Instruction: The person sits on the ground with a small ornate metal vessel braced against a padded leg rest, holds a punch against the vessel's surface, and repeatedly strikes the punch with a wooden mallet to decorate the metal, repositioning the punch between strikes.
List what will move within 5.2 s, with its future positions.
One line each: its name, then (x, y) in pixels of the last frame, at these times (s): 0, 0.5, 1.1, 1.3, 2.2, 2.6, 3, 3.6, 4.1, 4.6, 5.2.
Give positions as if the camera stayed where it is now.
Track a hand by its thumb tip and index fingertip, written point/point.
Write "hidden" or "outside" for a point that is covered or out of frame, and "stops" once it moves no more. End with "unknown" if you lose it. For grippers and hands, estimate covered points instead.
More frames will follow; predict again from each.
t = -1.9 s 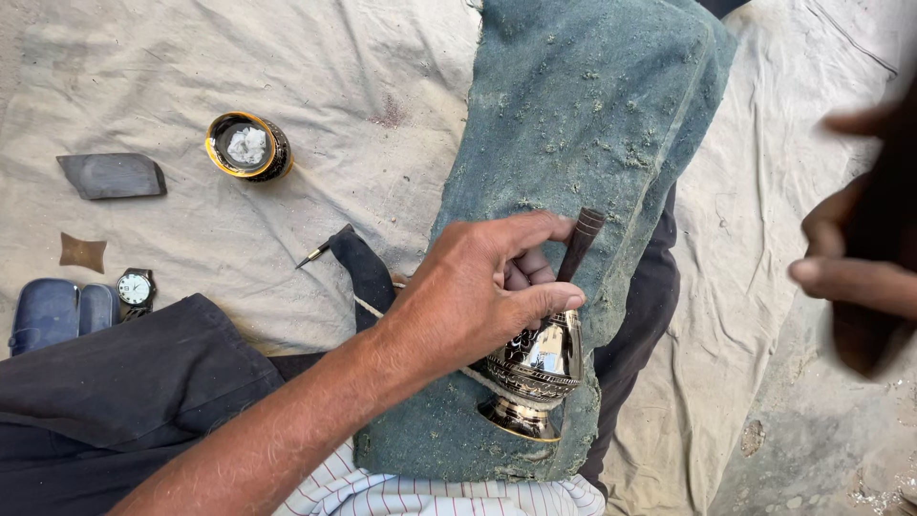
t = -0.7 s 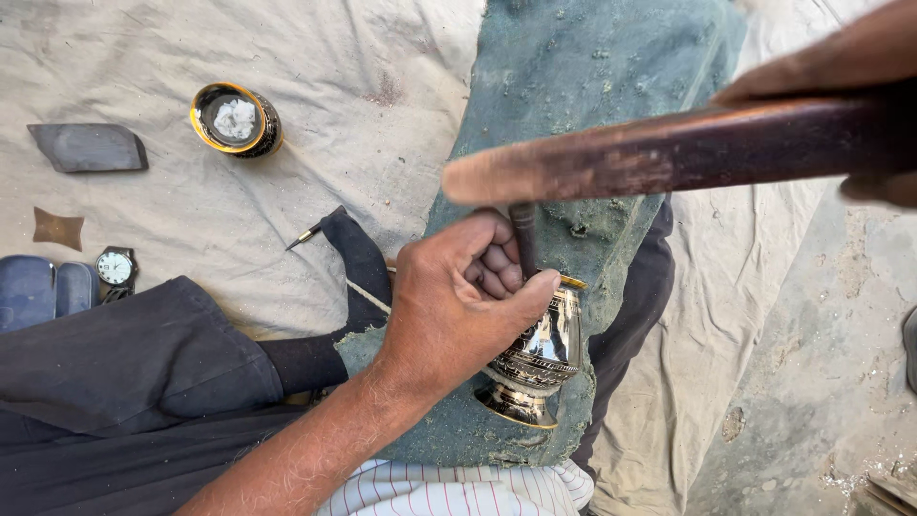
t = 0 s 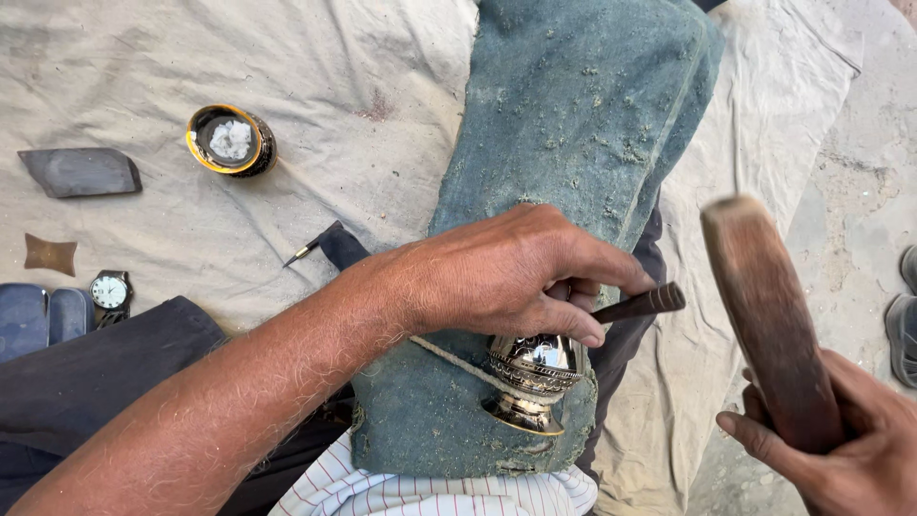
dark metal engraving punch: (630, 307) (621, 294) (622, 329) (599, 243) (511, 226) (594, 278) (590, 327) (611, 319) (605, 367) (603, 335) (597, 311)
flat wooden mallet stick: (774, 327) (794, 320) (747, 377) (810, 445) (641, 365) (687, 352) (611, 407) (626, 369) (646, 444) (690, 426) (630, 362)
left hand: (596, 348)/(644, 292) (592, 340)/(628, 282) (590, 359)/(641, 313) (582, 299)/(603, 242) (535, 252)/(527, 220) (569, 329)/(588, 277) (544, 348)/(570, 323) (583, 307)/(615, 307) (561, 376)/(634, 351) (554, 349)/(592, 325) (567, 337)/(613, 291)
right hand: (737, 428)/(766, 396) (781, 424)/(814, 411) (740, 434)/(767, 427) (697, 431)/(720, 426) (538, 419)/(559, 399) (618, 435)/(651, 384) (540, 437)/(558, 414) (576, 436)/(592, 415) (570, 461)/(583, 452) (609, 440)/(651, 414) (605, 427)/(624, 379)

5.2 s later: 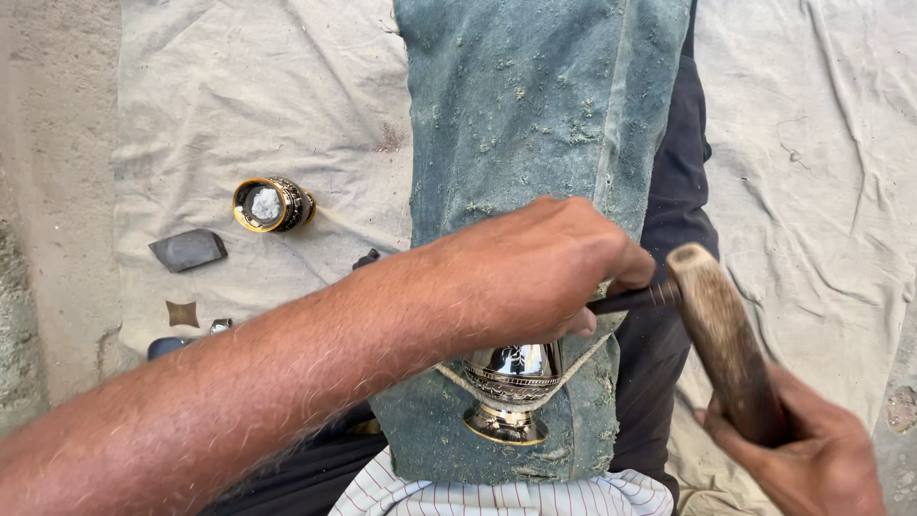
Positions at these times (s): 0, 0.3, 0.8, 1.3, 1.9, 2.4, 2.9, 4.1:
dark metal engraving punch: (628, 301) (593, 258) (524, 252) (524, 264) (601, 257) (647, 326) (659, 354) (551, 242)
flat wooden mallet stick: (728, 348) (755, 236) (682, 79) (720, 124) (892, 261) (864, 372) (850, 449) (707, 167)
left hand: (595, 333)/(646, 276) (597, 303)/(613, 231) (544, 292)/(516, 270) (546, 288)/(512, 291) (589, 309)/(600, 245) (602, 360)/(660, 307) (610, 371)/(687, 350) (565, 287)/(550, 245)
right hand: (705, 426)/(724, 368) (751, 347)/(774, 309) (745, 187)/(723, 90) (785, 194)/(783, 112) (775, 344)/(800, 304) (742, 456)/(766, 443) (745, 475)/(784, 469) (819, 225)/(753, 139)

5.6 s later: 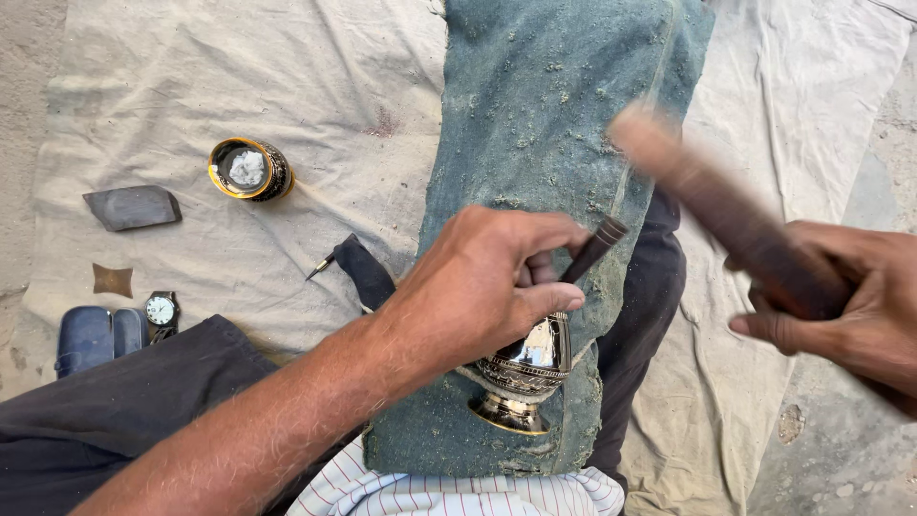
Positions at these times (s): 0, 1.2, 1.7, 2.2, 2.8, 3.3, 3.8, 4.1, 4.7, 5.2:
dark metal engraving punch: (589, 255) (617, 261) (602, 256) (528, 244) (496, 262) (548, 256) (596, 278) (618, 314) (530, 250) (519, 251)
flat wooden mallet stick: (738, 222) (883, 400) (878, 207) (677, 162) (573, 71) (667, 193) (778, 250) (877, 313) (871, 196) (644, 121)
left hand: (575, 303)/(589, 258) (599, 308)/(627, 250) (587, 302)/(609, 239) (542, 283)/(527, 242) (525, 289)/(494, 286) (560, 306)/(548, 257) (585, 327)/(595, 259) (596, 356)/(632, 297) (546, 287)/(543, 244) (534, 293)/(525, 251)
right hand: (744, 331)/(760, 288) (777, 404)/(805, 398) (779, 345)/(815, 293) (774, 221)/(750, 159) (677, 138)/(646, 33) (747, 267)/(711, 204) (779, 360)/(809, 334) (772, 385)/(806, 378) (770, 295)/(825, 246) (737, 191)/(702, 111)

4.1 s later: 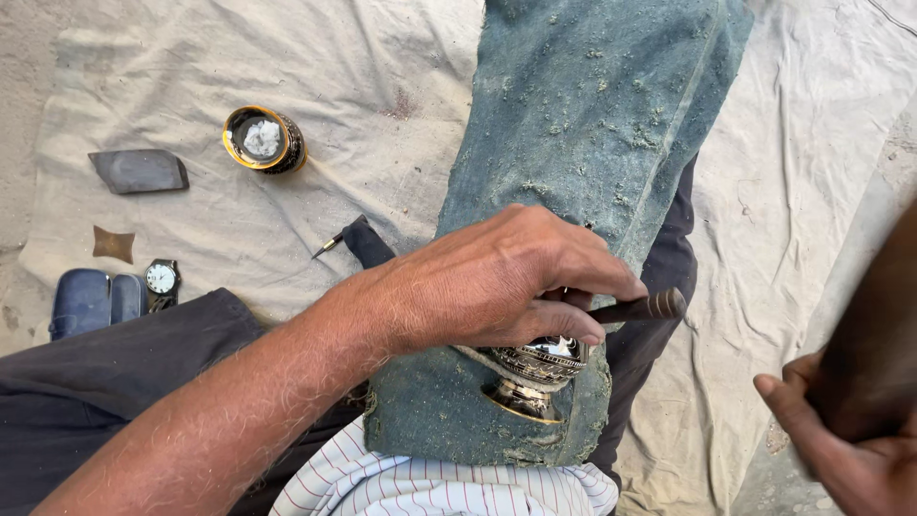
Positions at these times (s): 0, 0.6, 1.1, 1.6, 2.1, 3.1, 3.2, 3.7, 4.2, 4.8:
dark metal engraving punch: (632, 310) (546, 241) (533, 242) (506, 257) (492, 268) (593, 272) (607, 280) (632, 331) (639, 311) (639, 340)
flat wooden mallet stick: (874, 330) (879, 213) (662, 123) (562, 82) (676, 46) (821, 197) (766, 304) (786, 386) (870, 392) (780, 396)
left hand: (607, 350)/(647, 294) (560, 279)/(559, 236) (545, 285)/(539, 243) (533, 283)/(507, 266) (530, 290)/(500, 288) (593, 321)/(599, 266) (593, 332)/(607, 277) (593, 373)/(632, 324) (602, 353)/(655, 295) (598, 376)/(662, 333)
right hand: (765, 394)/(799, 389) (771, 305)/(828, 260) (749, 199)/(722, 117) (689, 163)/(643, 69) (679, 139)/(698, 101) (805, 367)/(796, 285) (787, 398)/(795, 322) (765, 437)/(782, 406) (751, 448)/(793, 418) (746, 456)/(772, 436)

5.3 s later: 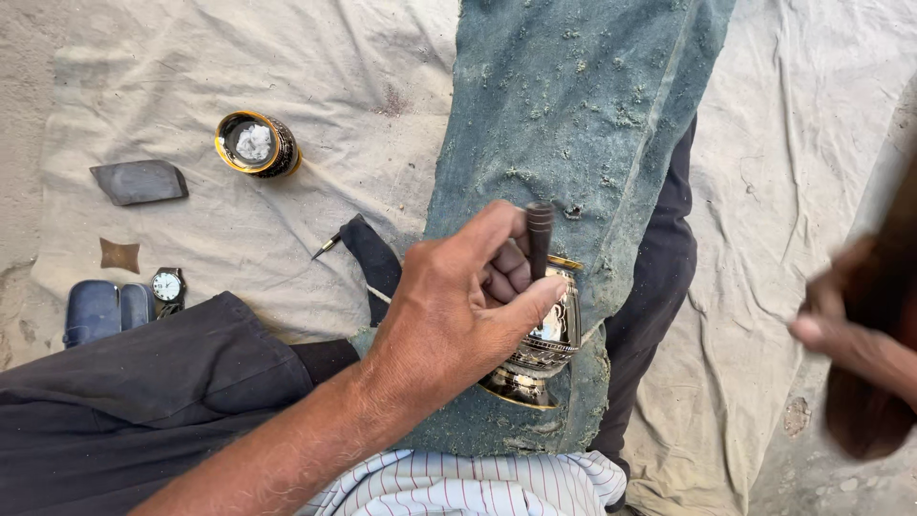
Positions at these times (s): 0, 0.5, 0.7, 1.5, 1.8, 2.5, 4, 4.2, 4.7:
dark metal engraving punch: (539, 248) (549, 252) (580, 263) (626, 294) (634, 310) (619, 286) (632, 305) (635, 314) (507, 194)
flat wooden mallet stick: (880, 315) (745, 103) (775, 156) (785, 351) (723, 368) (808, 357) (809, 356) (719, 355) (690, 357)
left hand: (561, 286)/(529, 264) (561, 300)/(543, 247) (576, 314)/(578, 252) (594, 337)/(640, 275) (607, 355)/(679, 292) (599, 330)/(626, 269) (600, 346)/(630, 290) (604, 350)/(651, 308) (535, 212)/(527, 182)
right hand: (798, 327)/(841, 280) (742, 240)/(724, 166) (746, 280)/(744, 224) (713, 389)/(743, 352) (648, 427)/(674, 398) (722, 381)/(744, 377) (722, 388)/(751, 379) (653, 416)/(672, 392) (577, 407)/(592, 390)

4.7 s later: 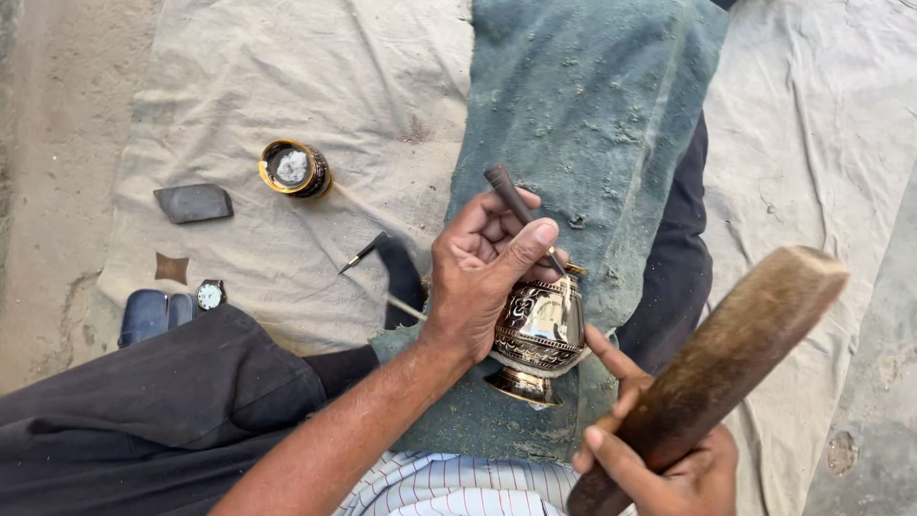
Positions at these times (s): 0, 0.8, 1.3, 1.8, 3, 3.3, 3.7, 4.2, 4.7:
dark metal engraving punch: (520, 211) (628, 300) (595, 256) (518, 263) (630, 279) (650, 293) (646, 303) (620, 273) (537, 253)
flat wooden mallet stick: (709, 376) (879, 329) outside (665, 95) (911, 422) (804, 333) (830, 357) (789, 256) (771, 116)
left hand: (546, 227)/(540, 200) (605, 346)/(655, 276) (584, 308)/(597, 249) (548, 291)/(523, 276) (608, 332)/(637, 260) (612, 339)/(657, 276) (610, 346)/(661, 286) (611, 324)/(622, 274) (558, 285)/(540, 275)
right hand: (593, 425)/(609, 408) (830, 417)/(862, 410) (896, 356)/outside (743, 172)/(707, 76) (843, 377)/(916, 319) (780, 400)/(821, 343) (818, 394)/(863, 330) (833, 334)/(831, 282) (804, 245)/(777, 189)

